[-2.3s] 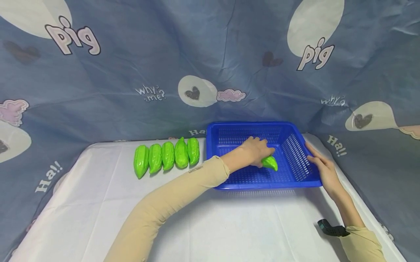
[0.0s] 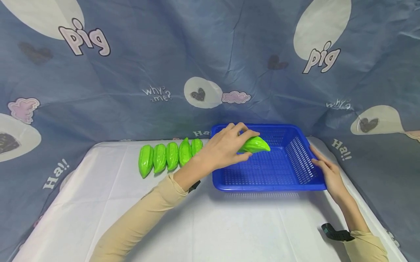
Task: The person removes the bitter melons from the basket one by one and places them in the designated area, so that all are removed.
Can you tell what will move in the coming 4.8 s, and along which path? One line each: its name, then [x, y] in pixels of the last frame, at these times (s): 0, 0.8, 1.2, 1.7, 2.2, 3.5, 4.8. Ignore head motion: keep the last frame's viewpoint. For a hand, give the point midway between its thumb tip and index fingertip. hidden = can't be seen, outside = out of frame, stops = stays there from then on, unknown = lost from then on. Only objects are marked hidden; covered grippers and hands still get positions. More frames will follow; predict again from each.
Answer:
green bitter melon: [253, 144] [221, 139] [197, 139] [165, 143] [147, 147] [128, 162] [133, 163]
left hand: [251, 145] [220, 140] [197, 137] [164, 134] [145, 136] [123, 151] [125, 151]

